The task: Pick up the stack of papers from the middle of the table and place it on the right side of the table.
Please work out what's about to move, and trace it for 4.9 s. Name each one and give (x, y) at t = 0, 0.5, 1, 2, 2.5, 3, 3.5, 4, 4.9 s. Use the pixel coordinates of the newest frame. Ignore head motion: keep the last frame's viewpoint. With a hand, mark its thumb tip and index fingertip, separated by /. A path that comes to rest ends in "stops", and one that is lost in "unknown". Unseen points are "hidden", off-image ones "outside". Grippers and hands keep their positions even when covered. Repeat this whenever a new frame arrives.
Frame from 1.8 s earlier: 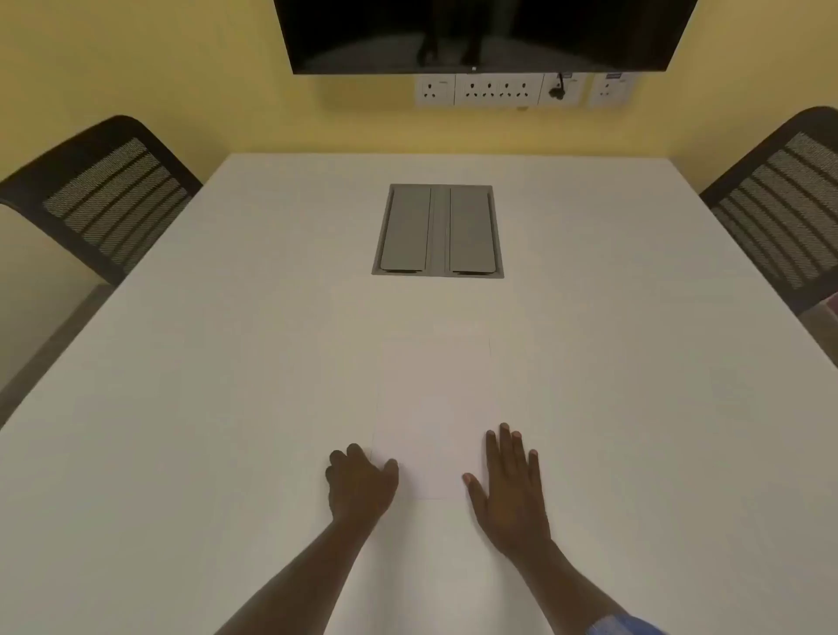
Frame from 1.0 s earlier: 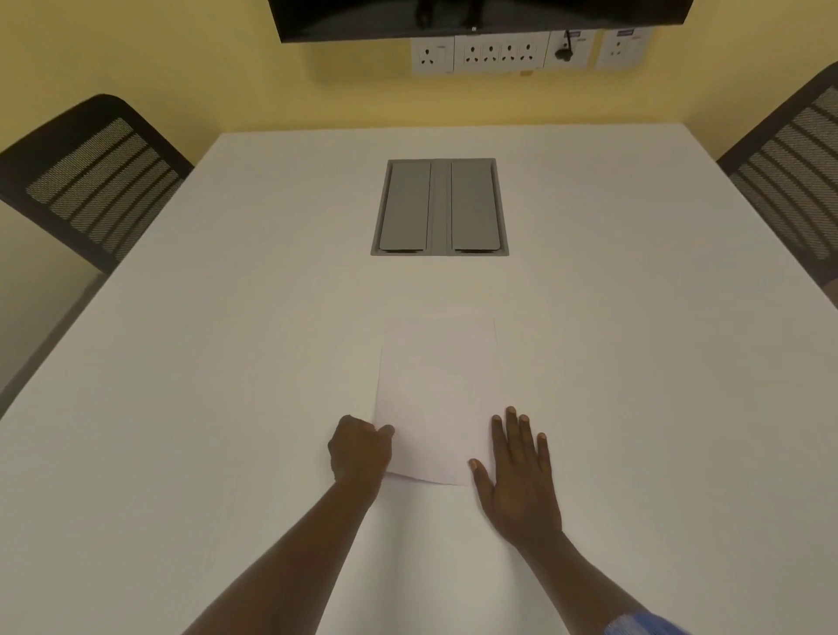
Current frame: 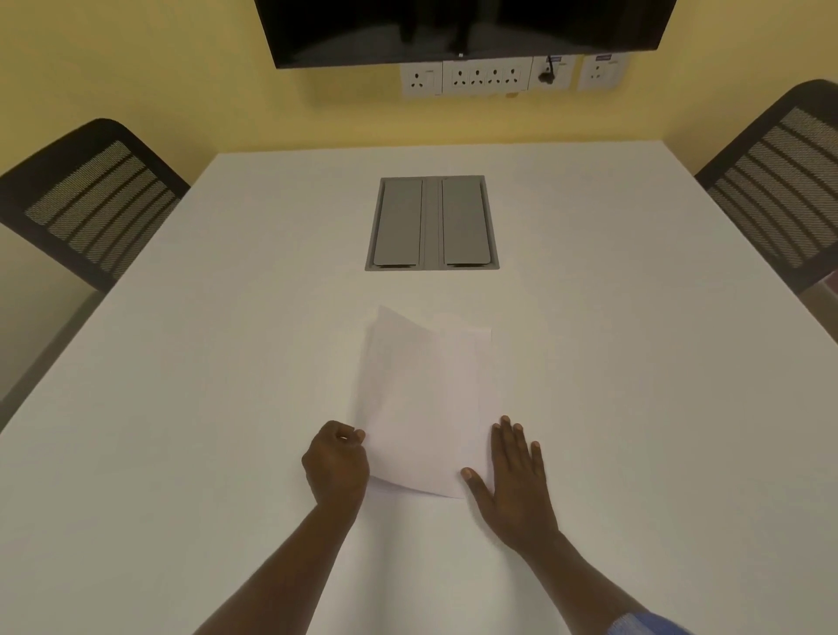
white paper sheet: (427, 406) (435, 418) (461, 492) outside outside outside outside outside outside
left hand: (348, 438)/(357, 441) (343, 470)/(347, 483) (349, 584)/(338, 574) outside outside outside outside outside outside
right hand: (470, 469)/(499, 427) (495, 475)/(499, 497) (551, 610)/(548, 590) outside outside outside outside outside outside

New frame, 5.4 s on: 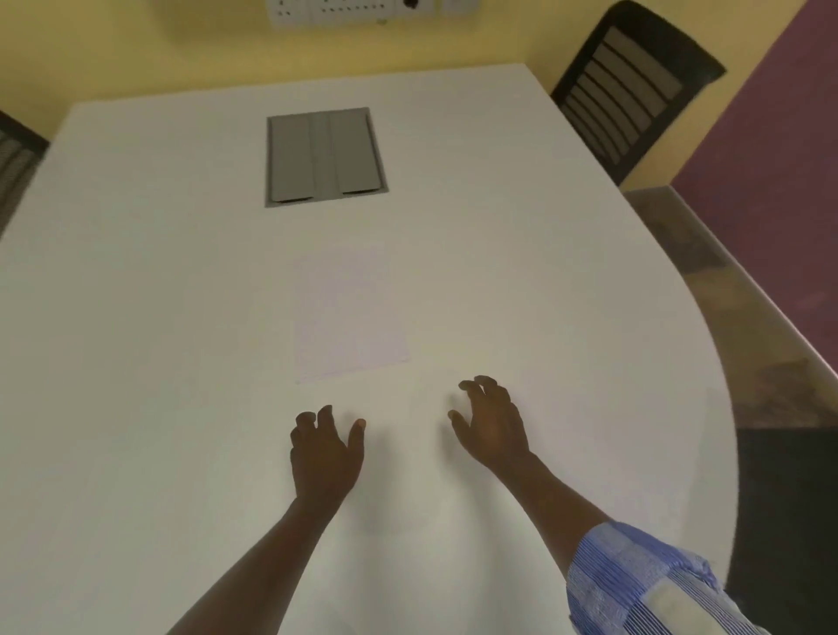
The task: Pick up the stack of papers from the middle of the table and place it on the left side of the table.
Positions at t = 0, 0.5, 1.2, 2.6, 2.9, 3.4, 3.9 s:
white paper sheet: (347, 312) (347, 312) (348, 312) (357, 294) (417, 320) (681, 452) outside
left hand: (359, 428)/(328, 417) (310, 360)/(291, 372) (306, 345)/(296, 358) (214, 376)/(218, 384) (304, 405)/(301, 376) (653, 538)/(625, 509) outside
right hand: (453, 413)/(464, 384) (382, 378)/(396, 340) (381, 377)/(392, 342) (409, 347)/(413, 347) (482, 392)/(483, 385) outside unknown

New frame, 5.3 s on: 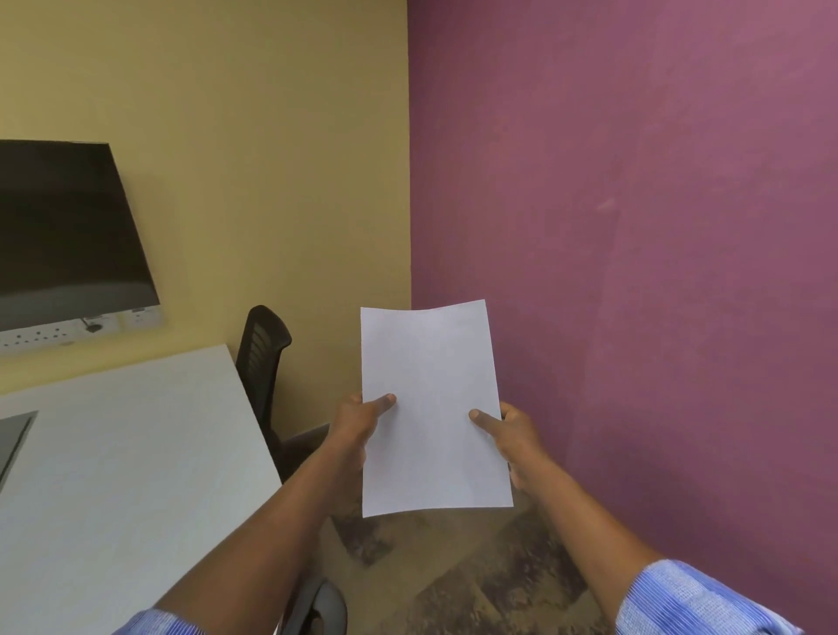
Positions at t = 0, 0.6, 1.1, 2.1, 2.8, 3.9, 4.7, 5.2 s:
white paper sheet: (431, 407) (382, 350) (314, 326) (188, 329) (176, 403) (175, 411) (180, 401) (180, 401)
left hand: (394, 392)/(384, 394) (357, 338)/(347, 340) (293, 319)/(290, 318) (176, 333)/(170, 335) (155, 412)/(157, 413) (180, 408)/(139, 425) (192, 379)/(151, 392) (229, 352)/(187, 355)
right hand: (471, 409)/(472, 409) (415, 340)/(415, 341) (340, 312)/(339, 314) (234, 316)/(233, 314) (199, 372)/(203, 372) (203, 396)/(195, 390) (202, 368)/(195, 360) (232, 336)/(226, 325)

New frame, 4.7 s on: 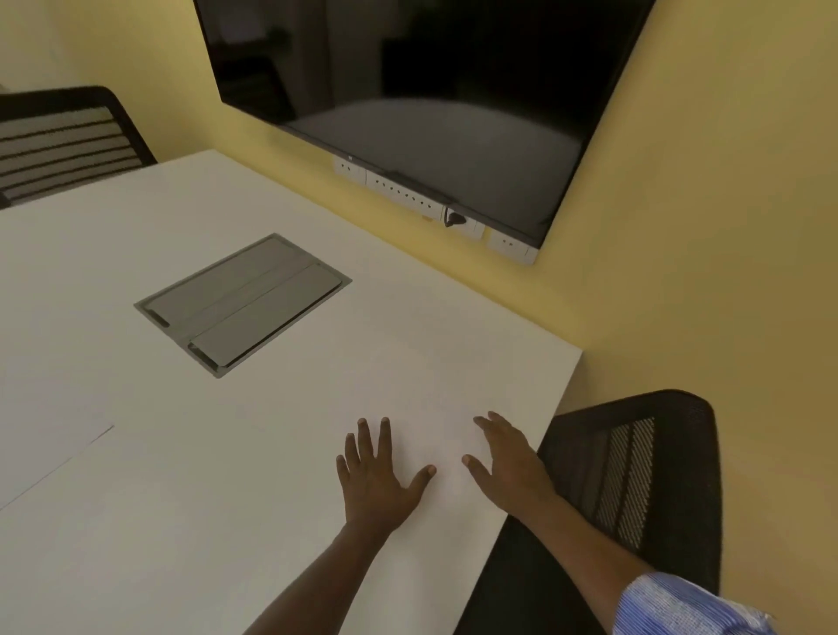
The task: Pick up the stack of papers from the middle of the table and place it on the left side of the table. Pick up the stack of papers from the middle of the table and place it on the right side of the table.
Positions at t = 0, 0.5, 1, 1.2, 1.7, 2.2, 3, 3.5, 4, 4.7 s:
left hand: (432, 464)/(380, 417) outside/(389, 532) outside unknown
right hand: (466, 452)/(479, 414) (518, 619)/(547, 533) outside unknown

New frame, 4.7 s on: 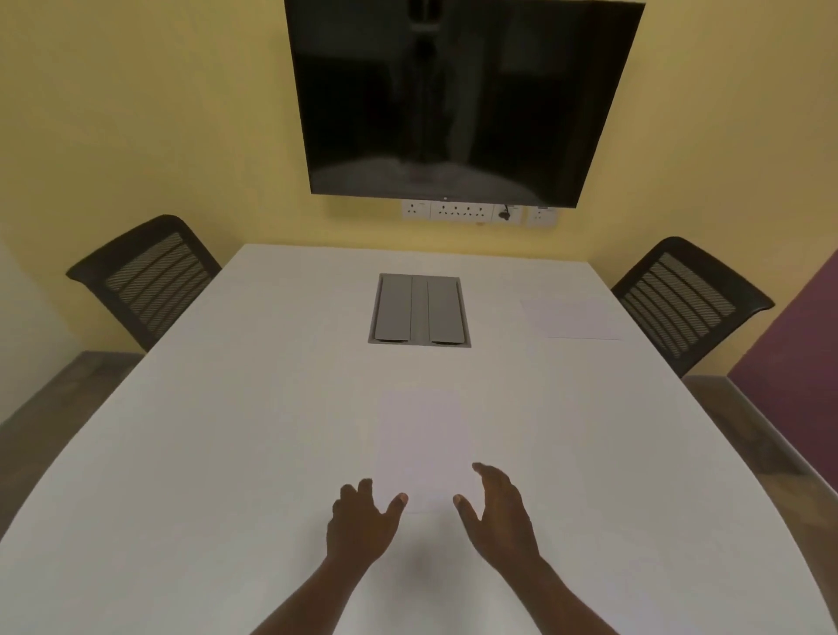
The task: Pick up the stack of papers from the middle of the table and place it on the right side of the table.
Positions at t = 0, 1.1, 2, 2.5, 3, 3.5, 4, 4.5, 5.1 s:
white paper sheet: (424, 445) (421, 446) (404, 434) (428, 463) (460, 501) outside outside outside outside
left hand: (401, 490)/(368, 481) (392, 464)/(384, 471) (357, 452)/(360, 455) (346, 498)/(352, 507) (306, 618)/(308, 634) outside unknown
right hand: (459, 497)/(477, 464) (435, 508)/(456, 476) (434, 481)/(471, 460) (473, 481)/(479, 492) (524, 533)/(529, 523) outside outside unknown

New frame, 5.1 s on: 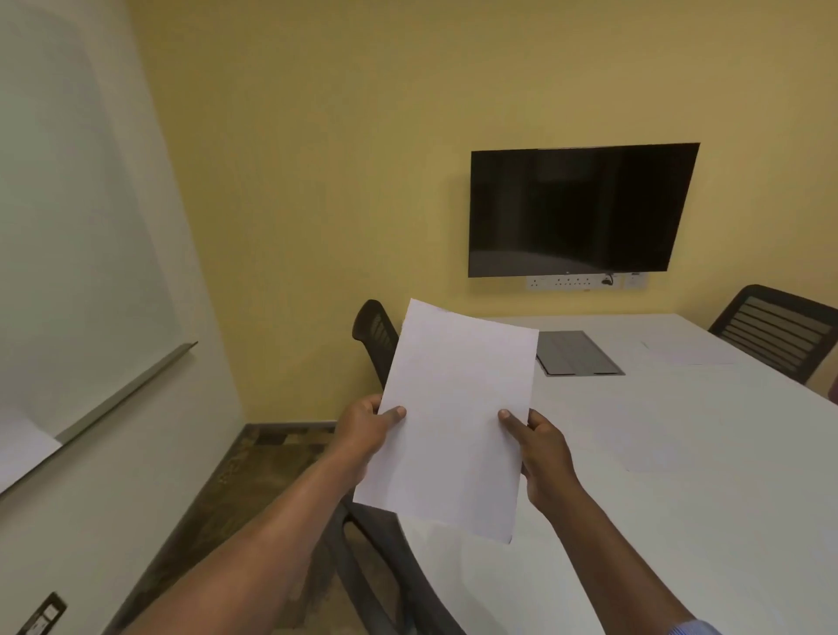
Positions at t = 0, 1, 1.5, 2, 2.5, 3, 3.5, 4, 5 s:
white paper sheet: (452, 418) (333, 343) (411, 314) (451, 317) (455, 342) (451, 371) (449, 374) stops
left hand: (402, 405)/(400, 407) (297, 320)/(299, 322) (379, 302)/(379, 305) (427, 299)/(428, 300) (441, 322)/(439, 321) (442, 355)/(444, 346) (444, 371)/(450, 359) (442, 375)/(449, 362) (456, 347)/(465, 330)
right hand: (502, 414)/(499, 410) (340, 335)/(351, 335) (416, 311)/(424, 312) (459, 322)/(460, 327) (461, 345)/(462, 344) (459, 369)/(460, 366) (459, 359)/(476, 362) (453, 368)/(472, 367) (444, 338)/(470, 334)

